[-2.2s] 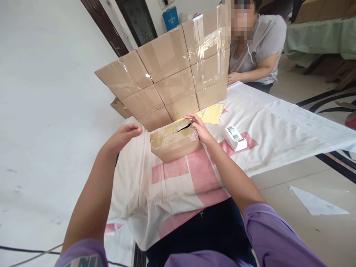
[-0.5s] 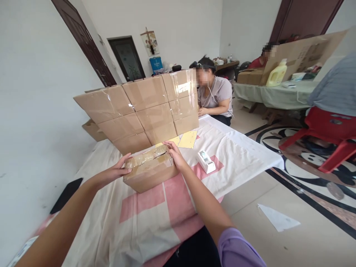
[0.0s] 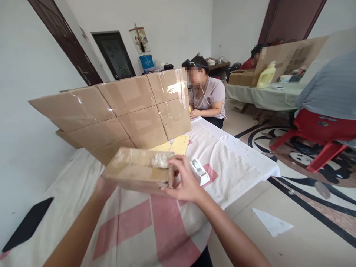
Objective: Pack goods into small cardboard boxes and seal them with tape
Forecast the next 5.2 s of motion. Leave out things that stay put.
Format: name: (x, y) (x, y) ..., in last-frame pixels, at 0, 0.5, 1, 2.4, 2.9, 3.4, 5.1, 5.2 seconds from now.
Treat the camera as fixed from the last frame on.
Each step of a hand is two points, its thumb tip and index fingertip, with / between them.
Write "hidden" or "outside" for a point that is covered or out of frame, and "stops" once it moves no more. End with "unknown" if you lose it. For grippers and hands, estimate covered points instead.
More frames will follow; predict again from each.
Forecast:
small taped cardboard box: (140, 171) (213, 124) (199, 120) stops
cardboard box with notched flaps: hidden hidden hidden hidden (82, 136) (85, 136) (6, 181) (11, 195)
green and white drink carton: hidden hidden hidden hidden hidden (97, 143) (83, 175) (115, 171)
left hand: (115, 163)/(119, 161) (139, 162)/(135, 158) (137, 164)/(132, 159) (119, 163)/(120, 165) (95, 146)/(75, 148) (101, 145)/(81, 147) (40, 198)/(2, 204) (39, 221)/(1, 220)
right hand: (163, 188)/(167, 160) (210, 135)/(223, 123) (203, 140)/(204, 132) unknown

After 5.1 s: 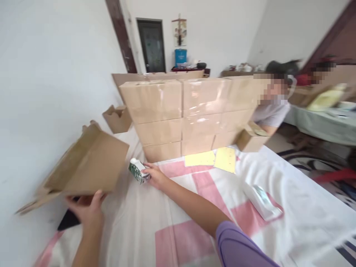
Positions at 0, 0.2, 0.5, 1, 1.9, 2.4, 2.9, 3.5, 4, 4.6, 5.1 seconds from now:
cardboard box with notched flaps: (83, 165) (96, 187) (157, 202) (201, 241) (213, 263) (200, 258) outside outside outside outside outside
green and white drink carton: (139, 171) (172, 177) (227, 191) (324, 197) (201, 245) (194, 264) (214, 264) hidden hidden hidden hidden
left hand: (103, 188)/(74, 185) (109, 218)/(80, 208) (150, 240)/(127, 210) outside/(169, 245) outside outside/(171, 265) outside/(167, 245) (170, 266)/(153, 231) (170, 260)/(150, 218) (169, 262)/(175, 251) outside/(182, 262)
right hand: (142, 169)/(142, 163) (175, 173)/(171, 173) (233, 190)/(226, 185) outside/(313, 183) (212, 265)/(197, 232) outside/(188, 245) (298, 253)/(252, 210) (261, 252)/(246, 213) (262, 257)/(244, 215) (265, 259)/(237, 234) (265, 253)/(244, 218)

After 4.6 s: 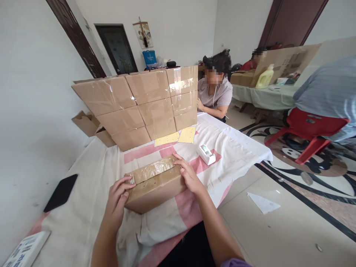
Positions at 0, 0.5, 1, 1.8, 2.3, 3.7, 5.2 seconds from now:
cardboard box with notched flaps: (155, 185) (156, 183) (154, 184) (155, 183) (156, 183) (155, 184) (145, 185)
left hand: (126, 190)/(134, 188) (128, 199)/(132, 185) (132, 197)/(135, 183) (138, 197)/(140, 184) (138, 196)/(140, 184) (137, 195)/(139, 184) (197, 196)/(201, 186)
right hand: (180, 168)/(172, 165) (186, 169)/(178, 157) (187, 169)/(178, 158) (187, 169)/(178, 158) (187, 169)/(178, 159) (186, 169)/(178, 160) (203, 163)/(190, 161)

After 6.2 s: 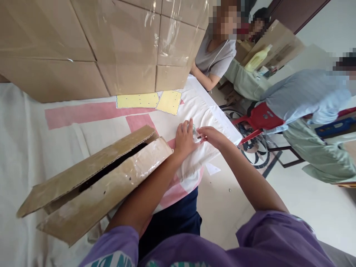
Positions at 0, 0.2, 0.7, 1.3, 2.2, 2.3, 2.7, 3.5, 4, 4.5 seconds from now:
right hand: (195, 130)/(200, 134) (198, 132)/(203, 136) (201, 144)/(205, 146) (209, 153)/(213, 162) (207, 147)/(200, 138) (206, 148)/(199, 139) (206, 148)/(200, 139) (207, 147)/(199, 139) (207, 145)/(197, 138) (211, 145)/(198, 138)

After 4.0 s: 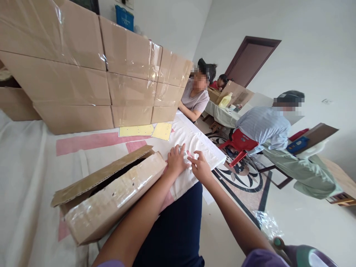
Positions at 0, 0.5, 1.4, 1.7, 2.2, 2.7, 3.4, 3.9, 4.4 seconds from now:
left hand: (187, 163)/(184, 145) (188, 164)/(184, 145) (188, 161)/(183, 144) (189, 160)/(183, 144) (189, 161)/(183, 145) (191, 162)/(187, 149) (190, 160)/(190, 159) stops
right hand: (195, 162)/(186, 158) (199, 163)/(188, 158) (188, 160)/(188, 164) (188, 160)/(189, 164) (188, 163)/(189, 166) (198, 159)/(195, 166) (200, 160)/(194, 165) (198, 160)/(193, 166) (195, 162)/(192, 166)

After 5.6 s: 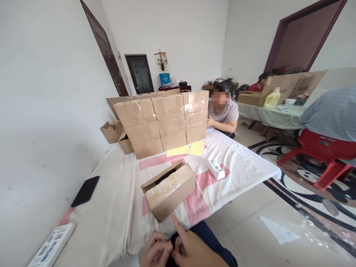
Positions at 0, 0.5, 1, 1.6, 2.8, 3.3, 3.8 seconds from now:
cardboard box with notched flaps: (169, 189) (169, 188) (169, 189) (170, 190) (177, 187) (259, 160) (218, 133)
left hand: (167, 243)/(168, 249) (151, 213)/(158, 212) (162, 177)/(162, 176) (172, 178)/(172, 175) (160, 165)/(162, 166) (162, 181)/(162, 184) (164, 183)/(162, 190)
right hand: (175, 255)/(167, 221) (183, 165)/(176, 163) (182, 170)/(175, 164) (182, 169)/(175, 163) (203, 207)/(198, 176) (283, 177)/(292, 160) (217, 141)/(228, 132)

